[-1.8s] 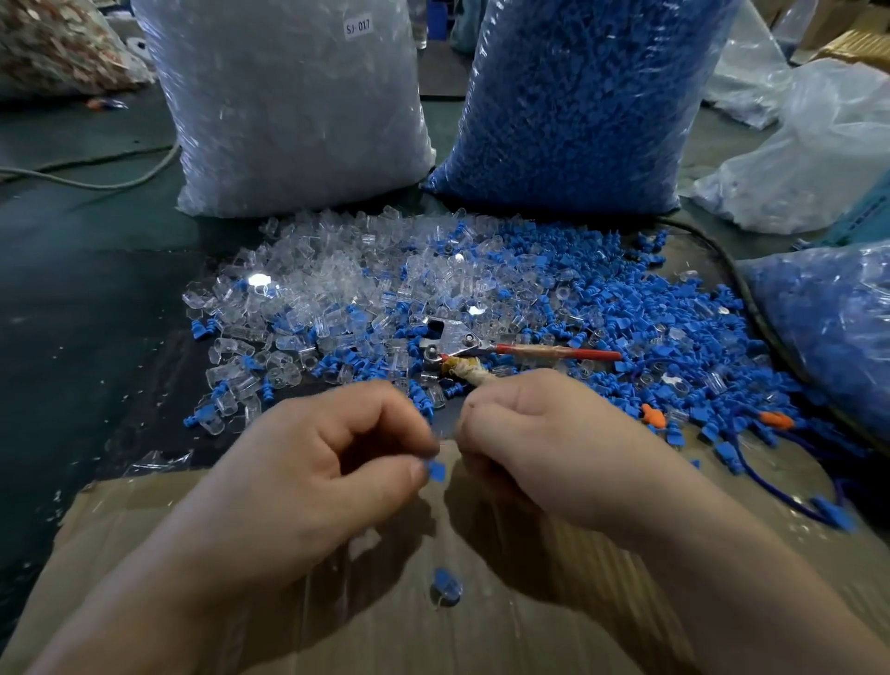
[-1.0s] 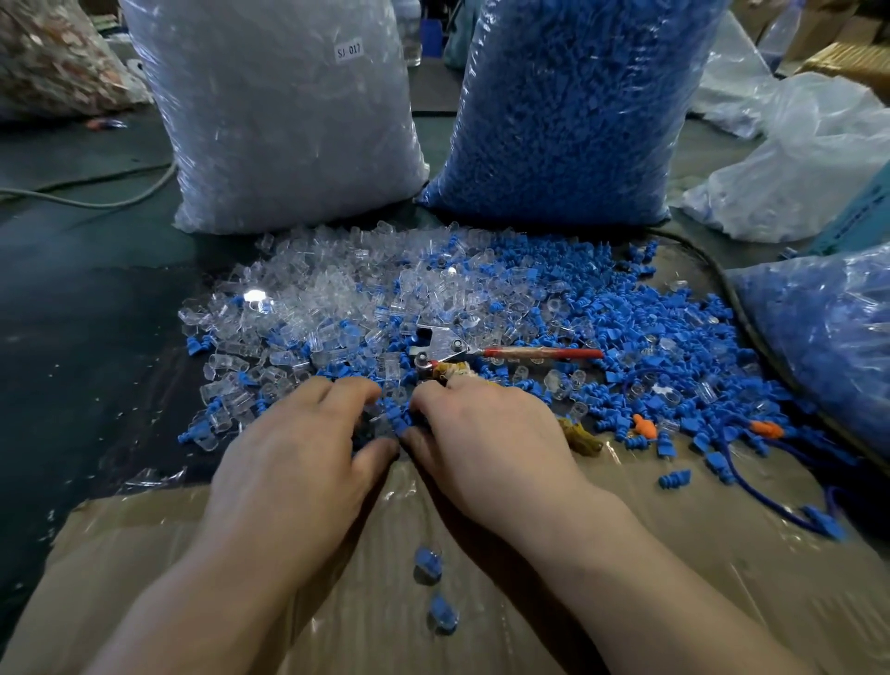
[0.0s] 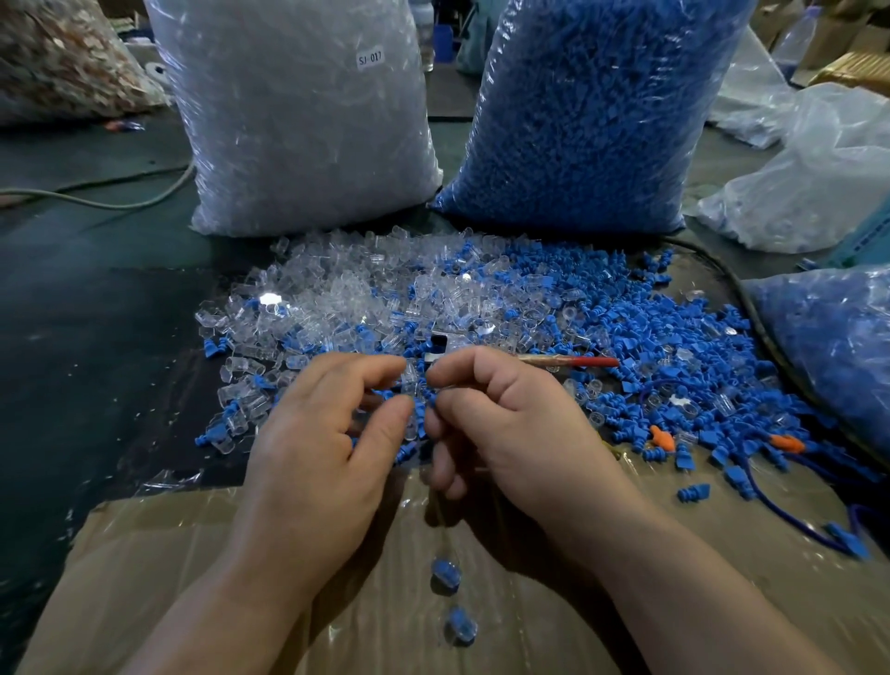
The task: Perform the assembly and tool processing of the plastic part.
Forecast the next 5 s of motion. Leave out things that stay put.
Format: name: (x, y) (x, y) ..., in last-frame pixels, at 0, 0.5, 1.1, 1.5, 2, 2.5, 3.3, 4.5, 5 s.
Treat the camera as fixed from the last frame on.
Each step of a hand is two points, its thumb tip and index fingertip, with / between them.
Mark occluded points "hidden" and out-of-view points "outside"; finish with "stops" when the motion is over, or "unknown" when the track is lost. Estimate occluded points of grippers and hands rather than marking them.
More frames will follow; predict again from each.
pliers with red and yellow taped handles: (521, 360) (521, 360) (521, 360) (521, 360) (521, 360) (521, 360) (492, 342) (468, 412) (485, 382)
blue and clear plastic part: (409, 388) (406, 426) (410, 405) (426, 410) (419, 408) (419, 418) (392, 393) (381, 387) (412, 427)
left hand: (405, 400)/(410, 366) (444, 427)/(457, 414) (399, 393)/(400, 398) (427, 417)/(426, 399) (414, 423)/(421, 412) (416, 427)/(420, 425) (382, 406)/(381, 394) (369, 388)/(375, 382) (408, 422)/(417, 408)
right hand: (439, 395)/(424, 386) (424, 438)/(426, 385) (445, 414)/(430, 394) (436, 413)/(426, 407) (436, 410)/(421, 407) (428, 421)/(424, 424) (505, 382)/(513, 311) (466, 447)/(472, 408) (469, 397)/(490, 359)

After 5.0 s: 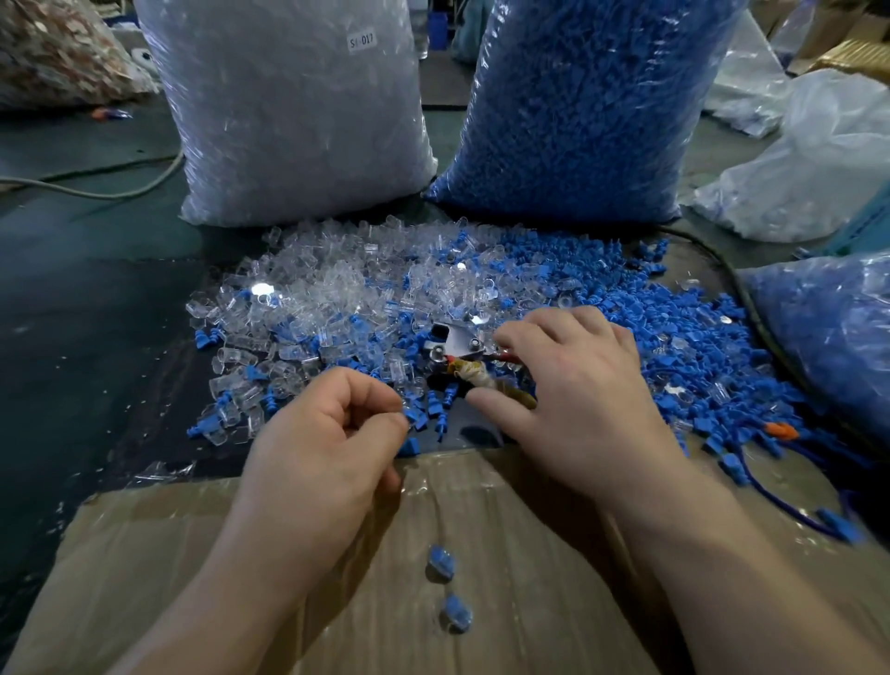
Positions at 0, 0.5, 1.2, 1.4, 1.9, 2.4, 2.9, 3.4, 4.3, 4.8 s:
pliers with red and yellow taped handles: (480, 369) (491, 355) (491, 355) (491, 355) (491, 355) (491, 355) (491, 355) (491, 355) (487, 369) (472, 398)
blue and clear plastic part: (406, 415) (417, 406) (437, 503) (444, 527) stops
blue and clear plastic part: hidden hidden hidden hidden hidden (374, 379) (398, 373) (426, 389) (398, 392) (379, 379)
left hand: (401, 410)/(410, 395) (401, 384)/(408, 437) (449, 512)/(447, 475) (401, 433)/(362, 381) (408, 430)/(409, 402) (384, 387)/(377, 374) (382, 381)/(392, 374) (414, 406)/(425, 385) (395, 407)/(400, 393) (368, 390)/(377, 375)
right hand: (463, 384)/(485, 347) (429, 404)/(453, 430) (403, 427)/(442, 399) (407, 413)/(429, 408) (411, 410)/(429, 415) (427, 377)/(431, 382) (429, 391)/(420, 372) (429, 395)/(419, 378) (484, 395)/(504, 331) (491, 437)/(465, 371)

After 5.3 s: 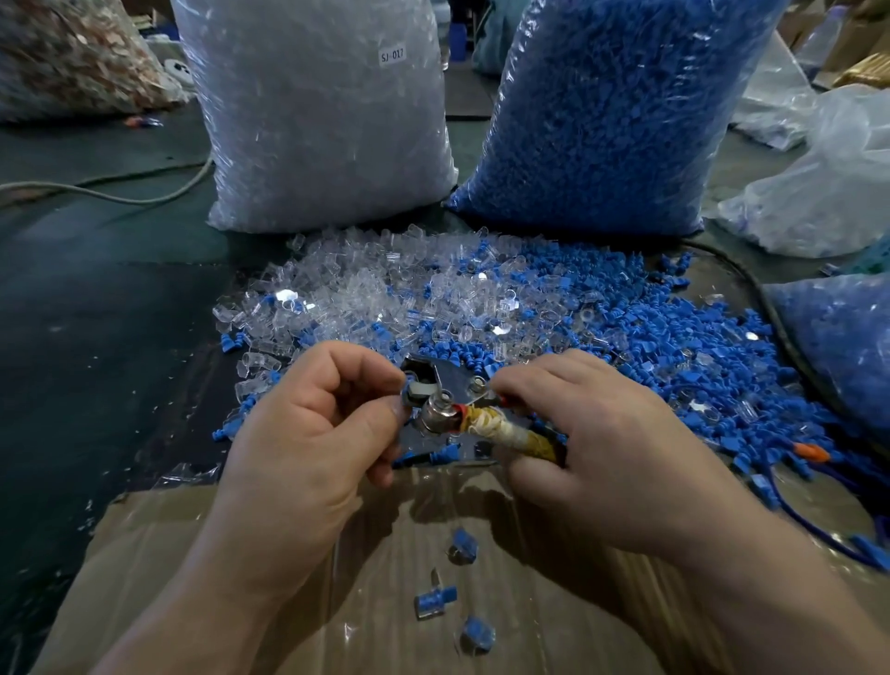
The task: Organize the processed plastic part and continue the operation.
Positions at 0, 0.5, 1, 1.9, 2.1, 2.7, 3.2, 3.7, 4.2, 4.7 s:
pliers with red and yellow taped handles: (496, 420) (496, 426) (507, 387) (518, 389) stops
blue and clear plastic part: (406, 394) (406, 400) (432, 428) (467, 468) (468, 525) (424, 517) stops
blue and clear plastic part: hidden hidden hidden hidden hidden hidden hidden (395, 428) (379, 412) (424, 424)
left hand: (393, 407)/(405, 395) (392, 410)/(403, 398) (418, 421)/(431, 408) (467, 476)/(469, 460) (484, 557)/(476, 523) (423, 441)/(417, 411) (414, 441)/(429, 431) (389, 427)/(392, 432) (372, 408)/(376, 398) (413, 425)/(431, 401)
right hand: (500, 455)/(473, 389) (489, 462)/(489, 415) (492, 407)/(512, 352) (464, 448)/(482, 479) (456, 486)/(467, 494) (411, 446)/(438, 429) (432, 443)/(445, 440) (413, 497)/(409, 492) (424, 428)/(424, 420) (430, 436)/(425, 425)

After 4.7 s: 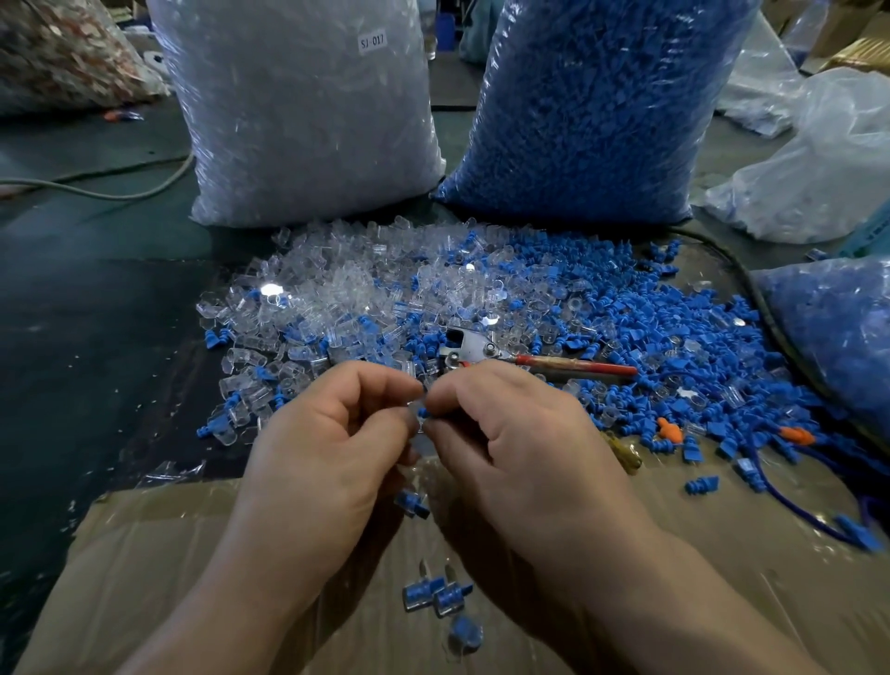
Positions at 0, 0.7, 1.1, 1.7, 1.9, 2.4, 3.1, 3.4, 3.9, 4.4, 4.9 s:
pliers with red and yellow taped handles: (508, 362) (508, 362) (513, 375) (478, 396) (481, 397) (482, 401) (494, 389) (501, 381) (516, 370) stops
blue and clear plastic part: (413, 504) (413, 504) (413, 504) (413, 504) (413, 504) (413, 504) (413, 504) (413, 504) (413, 504) (413, 504) (449, 549)
blue and clear plastic part: (420, 411) (413, 404) (410, 400) (384, 382) (389, 382) (388, 382) (372, 373) (421, 415) (448, 409) (444, 422) (457, 535)
left hand: (409, 412)/(427, 387) (405, 414)/(407, 393) (406, 416)/(407, 392) (387, 392)/(377, 367) (386, 398)/(386, 370) (393, 402)/(393, 372) (376, 387)/(373, 368) (410, 415)/(425, 393) (448, 422)/(453, 398) (442, 441)/(443, 432) (476, 593)/(470, 512)
right hand: (426, 422)/(421, 412) (492, 406)/(504, 316) (504, 411)/(532, 346) (499, 441)/(466, 362) (496, 443)/(463, 363) (489, 439)/(470, 405) (493, 423)/(487, 366) (485, 412)/(504, 342) (449, 424)/(465, 435) (454, 432)/(459, 480) (455, 520)/(476, 532)

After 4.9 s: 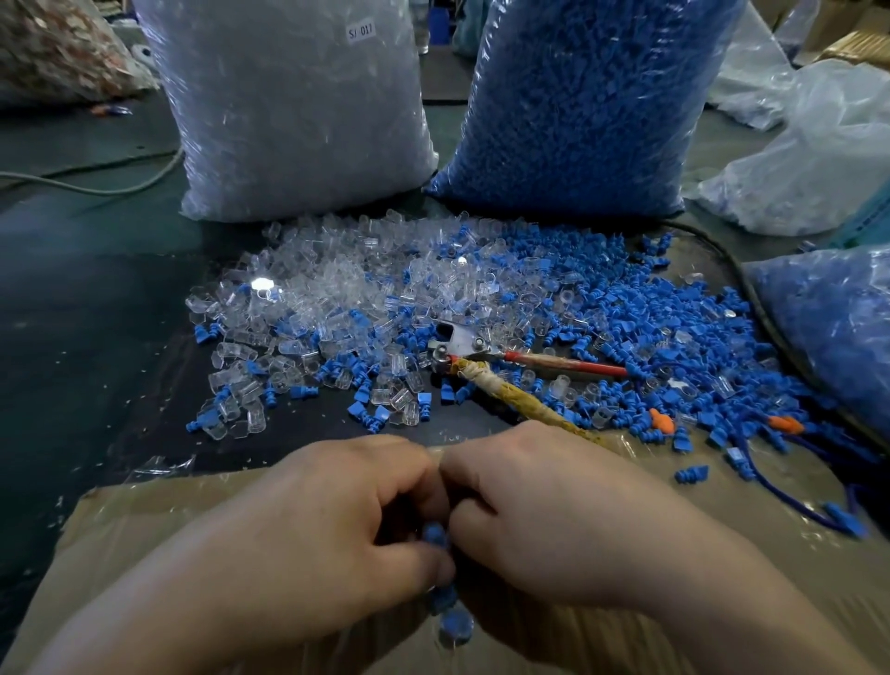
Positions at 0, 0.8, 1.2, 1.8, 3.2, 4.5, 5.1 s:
pliers with red and yellow taped handles: (498, 372) (498, 372) (498, 372) (498, 372) (498, 372) (494, 366) (458, 376)
blue and clear plastic part: (434, 536) (435, 554) stops
blue and clear plastic part: hidden hidden (410, 388) (422, 381) (404, 389) (407, 396) (372, 363)
left hand: (460, 578)/(455, 499) (397, 417)/(391, 410) (412, 385)/(392, 368) (423, 387)/(434, 373) (392, 393)/(406, 372) (400, 405)/(402, 386) (355, 379)/(358, 352)
right hand: (441, 508)/(461, 519) (406, 407)/(430, 407) (430, 384)/(426, 393) (422, 390)/(410, 394) (464, 365)/(440, 366) (487, 401)/(522, 339) (492, 417)/(460, 342)

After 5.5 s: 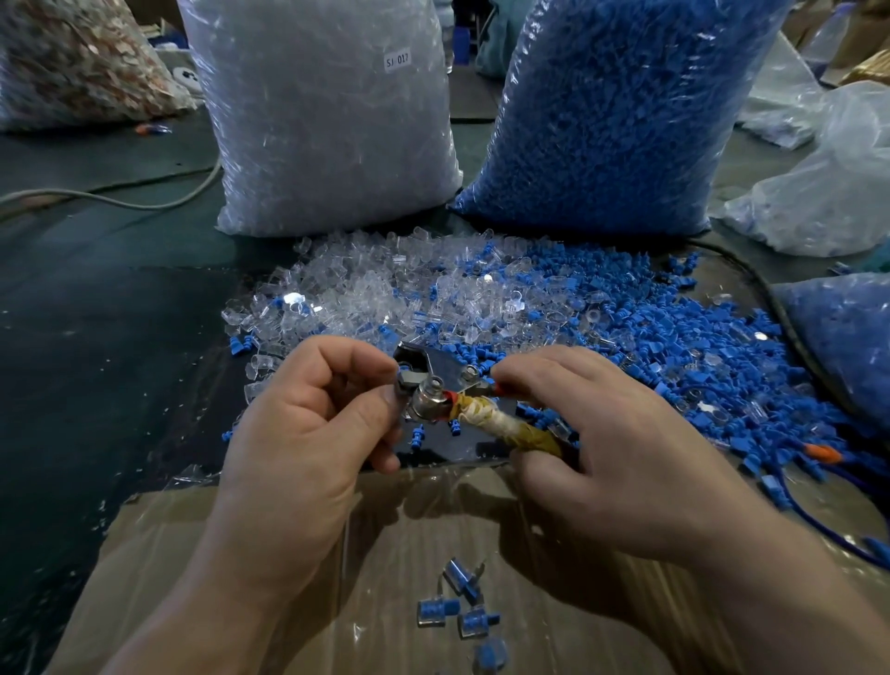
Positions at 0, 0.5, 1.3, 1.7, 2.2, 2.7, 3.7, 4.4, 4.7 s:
pliers with red and yellow taped handles: (487, 409) (486, 409) (529, 372) stops
blue and clear plastic part: (400, 385) (399, 386) (441, 427) (438, 425) (487, 567) (478, 593) stops
blue and clear plastic part: hidden hidden hidden hidden hidden hidden (403, 402) (435, 421) (434, 414)
left hand: (400, 398)/(397, 376) (387, 399)/(395, 374) (431, 421)/(441, 412) (424, 405)/(434, 441) (495, 574)/(495, 524) (342, 426)/(255, 399) (402, 413)/(402, 378) (420, 421)/(437, 420) (427, 428)/(429, 408)
right hand: (517, 453)/(478, 372) (496, 446)/(476, 402) (454, 430)/(469, 419) (449, 425)/(461, 446) (471, 466)/(491, 476) (401, 458)/(456, 412) (465, 396)/(472, 408) (446, 425)/(430, 413) (475, 419)/(463, 346)

